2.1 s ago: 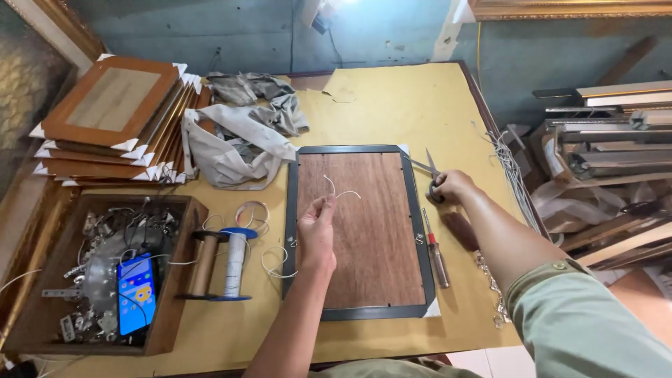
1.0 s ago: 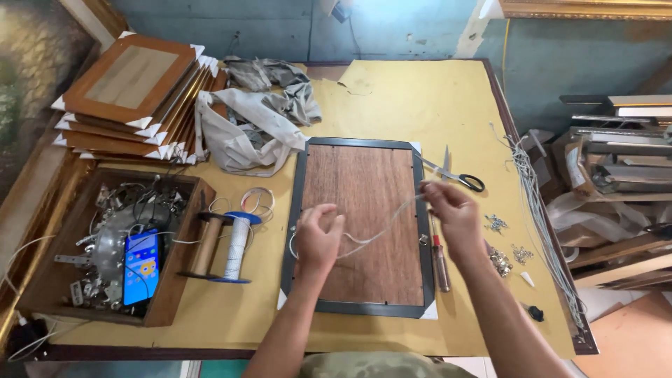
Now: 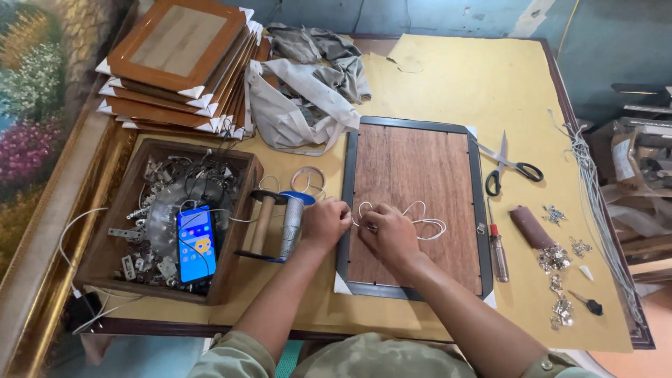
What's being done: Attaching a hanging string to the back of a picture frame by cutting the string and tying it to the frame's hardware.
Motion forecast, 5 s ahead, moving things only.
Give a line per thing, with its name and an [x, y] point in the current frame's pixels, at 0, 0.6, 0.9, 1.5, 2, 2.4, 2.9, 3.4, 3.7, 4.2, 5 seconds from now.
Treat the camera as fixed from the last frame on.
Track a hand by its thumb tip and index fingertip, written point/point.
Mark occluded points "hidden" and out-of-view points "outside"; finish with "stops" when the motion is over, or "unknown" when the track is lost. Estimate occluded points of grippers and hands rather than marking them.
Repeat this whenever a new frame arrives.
cut length of white string: [412, 220] [405, 221] [408, 221] [397, 217] [439, 215] [439, 226] [406, 237] [428, 233] [436, 226] [538, 214] [441, 263]
left hand: [350, 213]/[346, 215] [343, 221]/[345, 202] [342, 215]/[337, 214] [373, 192]/[374, 191] [436, 230]/[438, 218] [440, 232]/[442, 222] [403, 224]/[410, 217] [418, 219]/[425, 217] [429, 222]/[433, 219] [406, 174]/[411, 172] [477, 227]/[473, 233]
right hand: [362, 229]/[365, 227] [353, 219]/[359, 217] [350, 219]/[353, 215] [430, 216]/[431, 232] [472, 210]/[469, 220] [453, 226]/[441, 218] [419, 233]/[425, 235] [457, 226]/[448, 199] [439, 216]/[434, 206] outside [492, 247]/[505, 242]

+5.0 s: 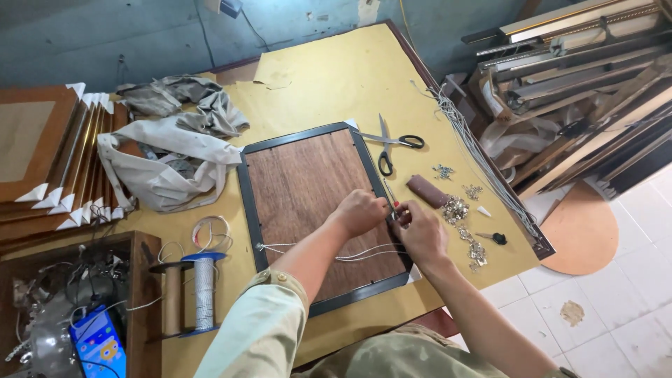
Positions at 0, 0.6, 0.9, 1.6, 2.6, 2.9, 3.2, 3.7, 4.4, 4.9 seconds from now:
cut length of white string: [355, 255] [350, 255] [349, 255] [299, 230] [299, 232] [299, 233] [299, 234] [300, 232] [309, 229] [320, 226]
left hand: [375, 209]/[373, 216] [373, 207]/[381, 197] [379, 206]/[379, 205] [382, 198]/[383, 193] [373, 206]/[381, 191] [373, 204]/[380, 193] [375, 208]/[384, 198] [373, 205]/[383, 196] [380, 186]/[371, 180] [389, 206]/[387, 172]
right hand: [390, 223]/[399, 214] [383, 217]/[390, 205] [379, 215]/[389, 204] [391, 186]/[390, 184] [375, 218]/[387, 207] [377, 217]/[387, 205] [380, 214]/[391, 205] [378, 214]/[389, 205] [391, 197]/[392, 192] [396, 202]/[396, 206]

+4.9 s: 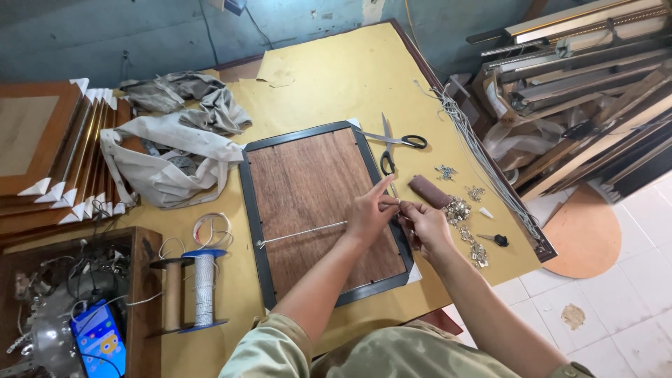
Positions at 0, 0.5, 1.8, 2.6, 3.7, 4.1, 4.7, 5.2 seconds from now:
cut length of white string: [326, 227] [323, 227] [361, 290] [316, 233] [329, 248] [322, 245] [344, 248] [323, 249]
roll of masking tape: [212, 229] [212, 229] [212, 229] [212, 229] [212, 229] [212, 229] [212, 229] [232, 207]
left hand: [395, 208]/[393, 174] [399, 205]/[392, 187] [370, 303]/[352, 299] [375, 215]/[376, 210] [384, 207]/[375, 198] [377, 226]/[375, 238] [341, 245]/[339, 237] [238, 219]/[233, 218]
right hand: [402, 204]/[401, 208] [397, 204]/[395, 202] [402, 231]/[388, 229] [381, 213]/[379, 206] [392, 215]/[392, 187] [405, 191]/[410, 181] [339, 222]/[342, 211] [331, 245]/[330, 238]

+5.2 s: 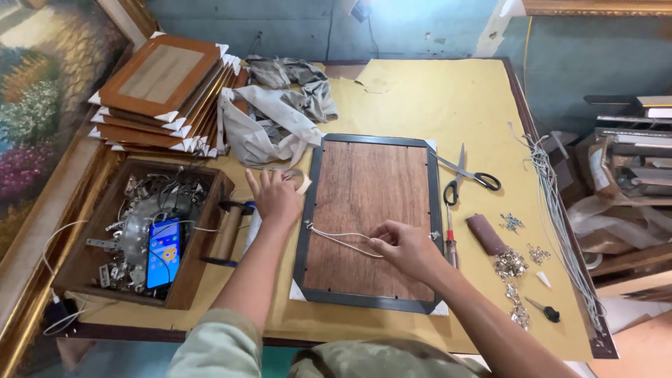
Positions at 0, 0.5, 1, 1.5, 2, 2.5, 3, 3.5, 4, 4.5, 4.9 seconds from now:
cut length of white string: [362, 242] [387, 248] [387, 248] [387, 248] [403, 255] [392, 252] [390, 252] [370, 243] [356, 220] stops
roll of masking tape: [296, 182] [389, 204] [392, 223] [334, 202] [270, 197] stops
small piece of masking tape: hidden hidden [413, 215] [474, 199] [420, 220] [405, 234] [408, 232] [415, 223] [405, 227] [401, 232] [405, 234]
left hand: [298, 194]/[294, 192] [395, 225]/[394, 217] [400, 230]/[399, 228] [344, 219]/[341, 223] [406, 237]/[406, 233] [397, 233]/[395, 230] [398, 232]/[395, 231] [415, 264]/[407, 260] [399, 232]/[397, 230] [396, 228]/[395, 233] [396, 227]/[395, 234]
right hand: [370, 242]/[372, 237] [409, 204]/[409, 201] [405, 217]/[422, 209] [474, 193]/[477, 198] [419, 220]/[423, 211] [407, 235]/[406, 215] [401, 236]/[395, 216] [413, 226]/[410, 208] [407, 230]/[404, 211] [409, 229]/[405, 229] [406, 237]/[403, 230]

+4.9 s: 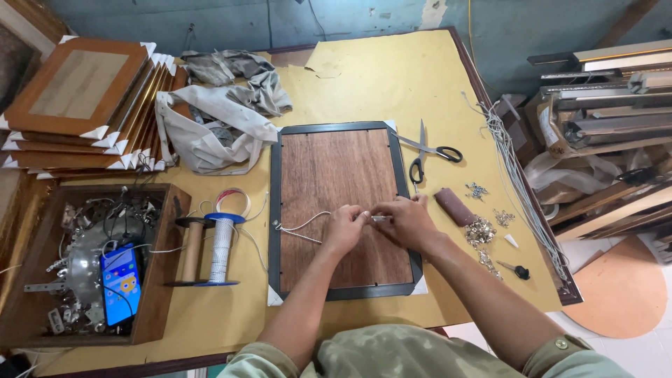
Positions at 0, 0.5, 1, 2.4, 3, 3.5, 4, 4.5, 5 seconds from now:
black picture frame with white corners: [342, 208] [342, 208] [344, 208] [511, 145] [461, 60] [449, 66] stops
cut length of white string: [324, 215] [324, 215] [340, 225] hidden hidden hidden hidden hidden hidden
black picture frame with plywood back: hidden hidden hidden hidden hidden hidden hidden [506, 295] [486, 288]
left hand: [367, 214]/[367, 221] [366, 214]/[366, 222] [302, 227]/[285, 208] [444, 125]/[444, 121] [371, 177]/[362, 169] [399, 181]/[391, 172] [555, 217]/[554, 192] [576, 304]/[581, 288] [557, 306]/[561, 287]
right hand: [378, 222]/[375, 216] [377, 215]/[374, 215] [383, 240]/[382, 212] [607, 102]/[584, 124] [459, 77]/[457, 76] [474, 80]/[460, 98] [593, 172]/[574, 171] [524, 292]/[517, 299] [467, 310]/[462, 306]

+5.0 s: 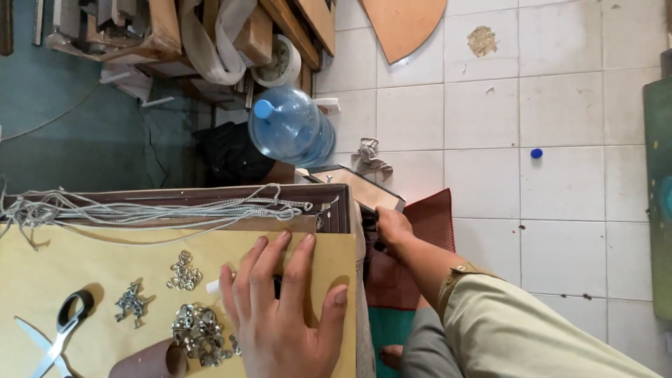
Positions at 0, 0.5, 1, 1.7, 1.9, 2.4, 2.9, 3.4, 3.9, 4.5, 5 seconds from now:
black picture frame with plywood back: [359, 189] [425, 45] hidden hidden outside outside outside stops
left hand: [340, 283]/[310, 241] [351, 299]/[297, 249] unknown
right hand: [384, 221]/[379, 222] [485, 80]/[481, 96] unknown

